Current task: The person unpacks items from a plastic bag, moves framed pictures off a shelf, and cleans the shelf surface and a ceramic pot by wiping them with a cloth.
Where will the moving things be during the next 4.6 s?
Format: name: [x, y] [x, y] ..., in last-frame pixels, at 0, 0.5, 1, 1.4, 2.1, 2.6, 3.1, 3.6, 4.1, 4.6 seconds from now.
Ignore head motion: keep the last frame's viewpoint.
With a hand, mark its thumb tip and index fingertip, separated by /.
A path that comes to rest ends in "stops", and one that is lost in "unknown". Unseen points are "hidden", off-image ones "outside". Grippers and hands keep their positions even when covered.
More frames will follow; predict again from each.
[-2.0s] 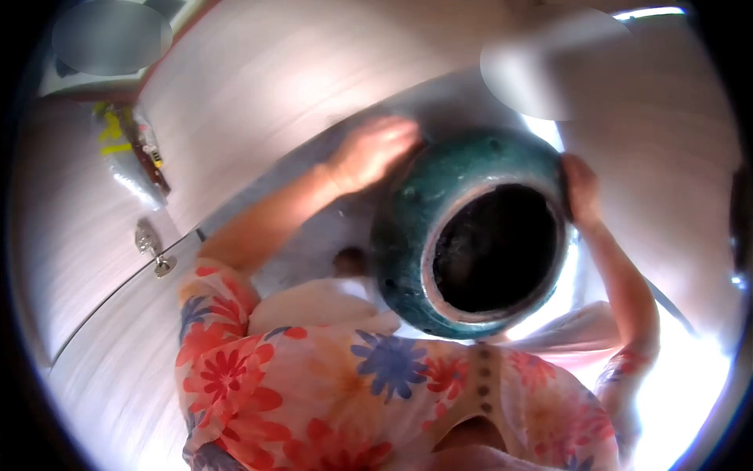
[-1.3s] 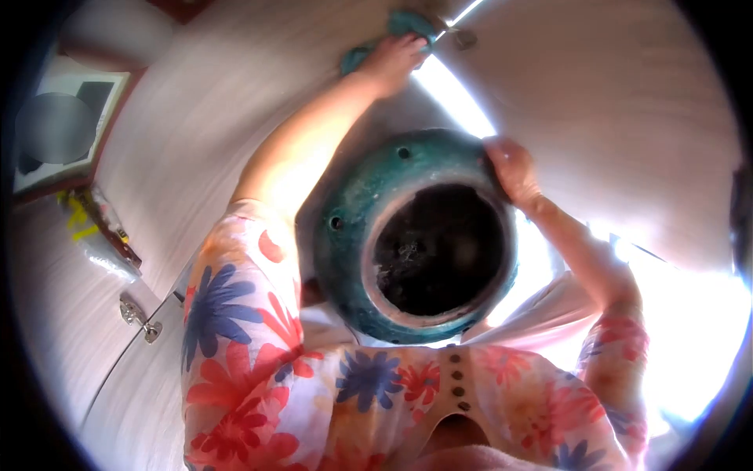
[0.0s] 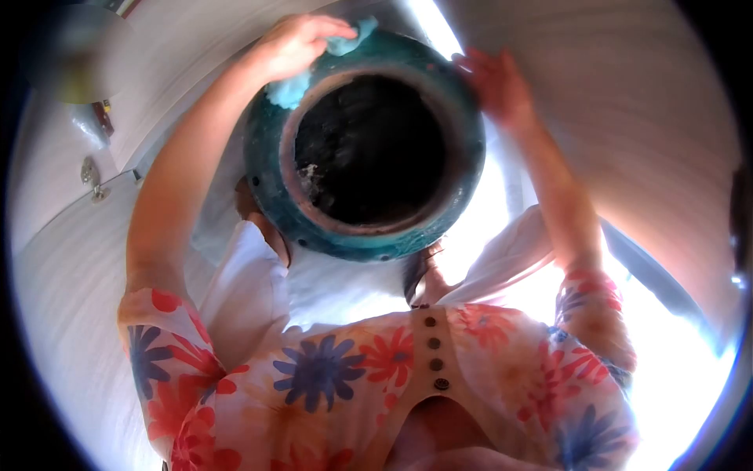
light teal cleaning cloth: [308, 68] [258, 137] [229, 163] [255, 74] [429, 89] [463, 145] [465, 174] [356, 232] [249, 188] [469, 86]
left hand: [316, 44]/[345, 33] [242, 181]/[266, 160] [215, 143]/[234, 110] [187, 78]/[205, 54] [272, 151]/[256, 110] [274, 148]/[262, 115] [275, 147]/[262, 112] [261, 150]/[243, 115] [188, 123]/[216, 122] [257, 162]/[273, 171]
right hand: [505, 50]/[464, 50] [503, 60]/[467, 60] [407, 76]/[399, 44] [240, 65]/[220, 28] [435, 76]/[424, 52] [478, 140]/[476, 113] [477, 179]/[483, 148] [379, 278]/[355, 269] [248, 176]/[242, 161] [475, 91]/[479, 86]

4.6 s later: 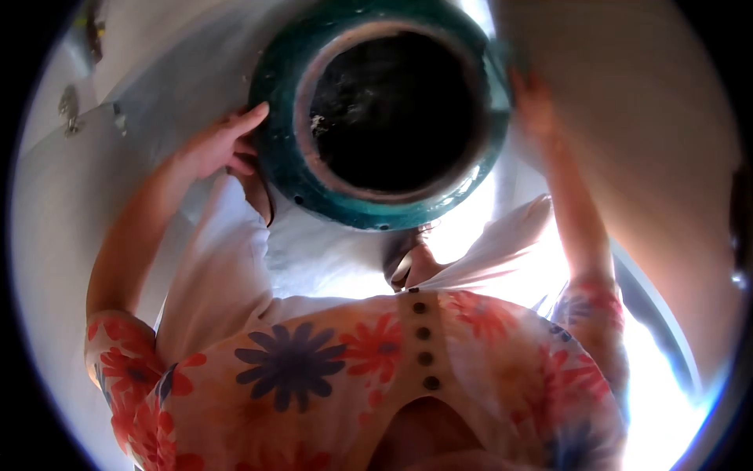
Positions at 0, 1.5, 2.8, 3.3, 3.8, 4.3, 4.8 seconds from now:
green glazed ceramic pot: [381, 112] [399, 54] outside outside hidden hidden hidden
light teal cleaning cloth: [501, 68] [522, 164] [489, 13] [454, 22] outside stops
left hand: [263, 102]/[273, 117] outside unknown
right hand: [508, 75]/[509, 71] [539, 102]/[504, 92] outside outside outside outside outside

